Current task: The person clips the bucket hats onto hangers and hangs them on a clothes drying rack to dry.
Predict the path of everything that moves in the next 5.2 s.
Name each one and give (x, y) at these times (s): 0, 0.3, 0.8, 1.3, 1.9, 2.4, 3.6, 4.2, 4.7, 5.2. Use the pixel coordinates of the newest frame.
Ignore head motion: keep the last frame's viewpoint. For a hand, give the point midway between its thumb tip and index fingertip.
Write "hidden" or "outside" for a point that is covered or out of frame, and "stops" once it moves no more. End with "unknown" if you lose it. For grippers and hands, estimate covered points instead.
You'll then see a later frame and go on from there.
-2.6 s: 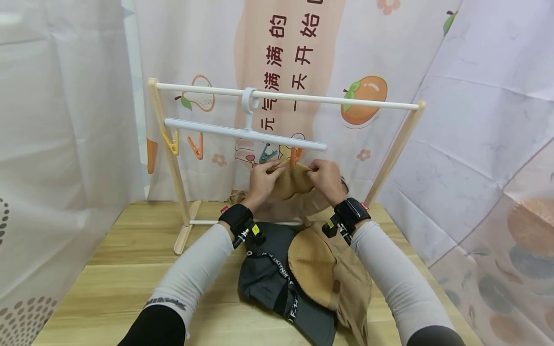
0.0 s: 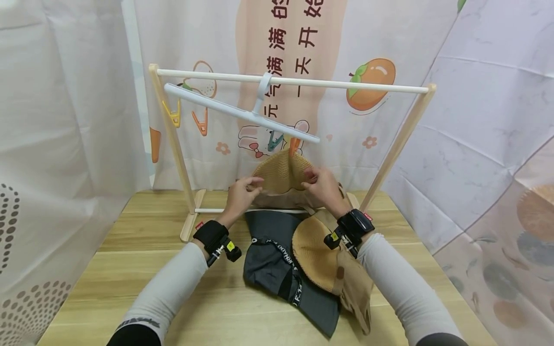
dark gray bucket hat with lettering: (279, 265) (279, 265) (279, 265) (279, 265) (277, 259) (279, 257) (278, 257) (278, 257) stops
left hand: (267, 186) (268, 198) (263, 219) (256, 239) (259, 250) (259, 255) (260, 256) (260, 255) (258, 256) (261, 249)
right hand: (307, 180) (301, 192) (287, 219) (276, 245) (269, 270) (268, 278) (271, 286) (274, 284) (272, 273) (279, 256)

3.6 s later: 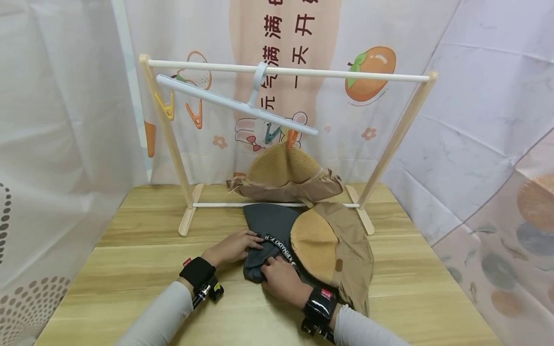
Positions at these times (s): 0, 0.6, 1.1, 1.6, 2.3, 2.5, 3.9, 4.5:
dark gray bucket hat with lettering: (276, 252) (276, 251) (274, 249) (275, 247) (281, 243) (281, 241) (273, 235) (266, 233)
left hand: (258, 251) (258, 250) (256, 250) (259, 244) (261, 230) (262, 227) (257, 204) (253, 200)
right hand: (269, 280) (271, 278) (270, 267) (276, 250) (281, 236) (282, 235) (283, 228) (272, 223)

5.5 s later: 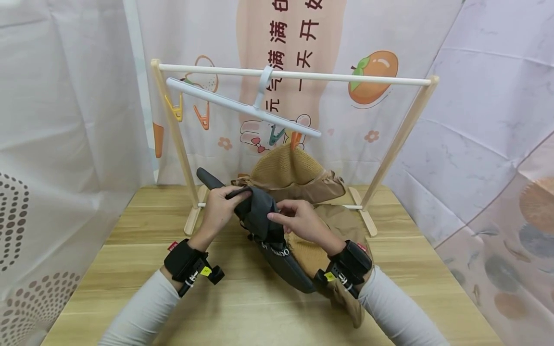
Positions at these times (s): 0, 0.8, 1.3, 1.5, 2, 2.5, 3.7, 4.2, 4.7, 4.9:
dark gray bucket hat with lettering: (263, 225) (257, 227) (257, 222) (257, 220) (259, 214) (255, 206) (258, 197) stops
left hand: (255, 192) (251, 185) (252, 178) (253, 175) (255, 169) (253, 164) (256, 156) stops
right hand: (274, 217) (271, 208) (274, 191) (277, 183) (278, 169) (278, 154) (283, 138) (277, 135) stops

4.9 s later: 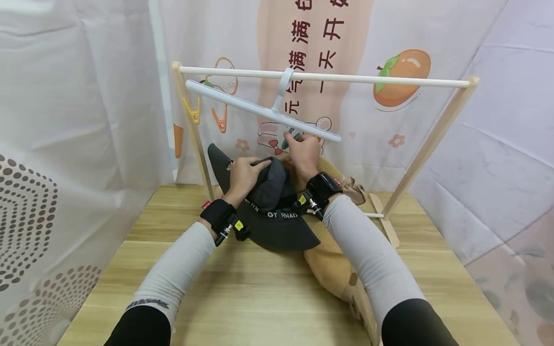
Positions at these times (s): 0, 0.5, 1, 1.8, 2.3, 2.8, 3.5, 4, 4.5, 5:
dark gray bucket hat with lettering: (271, 202) (273, 202) (280, 199) (278, 191) (277, 189) (278, 188) (282, 184) stops
left hand: (273, 159) (277, 159) (283, 159) (280, 148) (278, 151) (277, 161) (276, 158) (269, 156) (262, 161) (262, 174)
right hand: (291, 139) (291, 141) (290, 142) (290, 143) (289, 144) (289, 149) (294, 151) (297, 156) (299, 165) (309, 182)

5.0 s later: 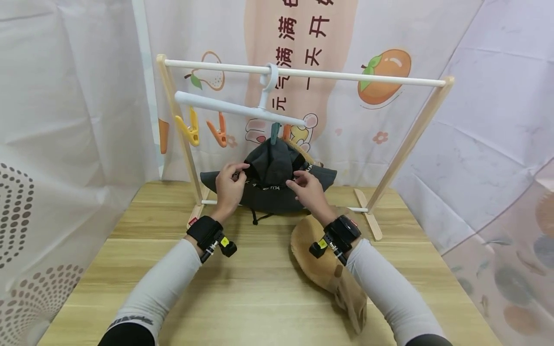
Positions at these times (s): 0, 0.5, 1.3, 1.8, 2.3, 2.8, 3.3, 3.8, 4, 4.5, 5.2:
tan bucket hat with woven crown: (331, 266) (331, 266) (331, 266) (331, 266) (330, 255) (332, 254) (332, 253) (333, 252) (334, 251) (337, 250) (338, 249)
left hand: (250, 169) (250, 179) (264, 198) (271, 209) (281, 222) (288, 229) (297, 235) (306, 243) (303, 247) (306, 248) (303, 252)
right hand: (295, 177) (306, 195) (304, 223) (303, 242) (301, 256) (301, 263) (300, 268) (301, 271) stops

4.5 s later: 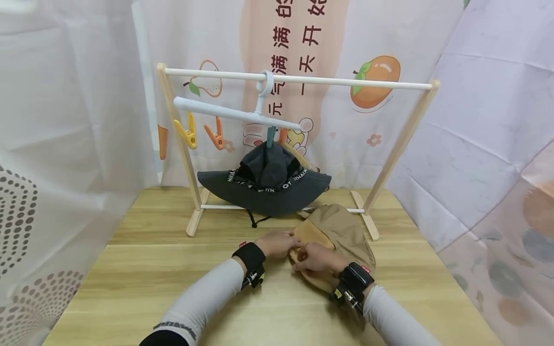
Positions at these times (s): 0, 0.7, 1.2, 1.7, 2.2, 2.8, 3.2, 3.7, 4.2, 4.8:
tan bucket hat with woven crown: (333, 246) (334, 245) (332, 243) (331, 241) (330, 240) (330, 240) (331, 242) (330, 248) (328, 255) (327, 260)
right hand: (302, 270) (301, 273) (301, 272) (301, 270) (301, 269) (301, 269) (306, 264) (311, 258) (310, 259) (309, 253)

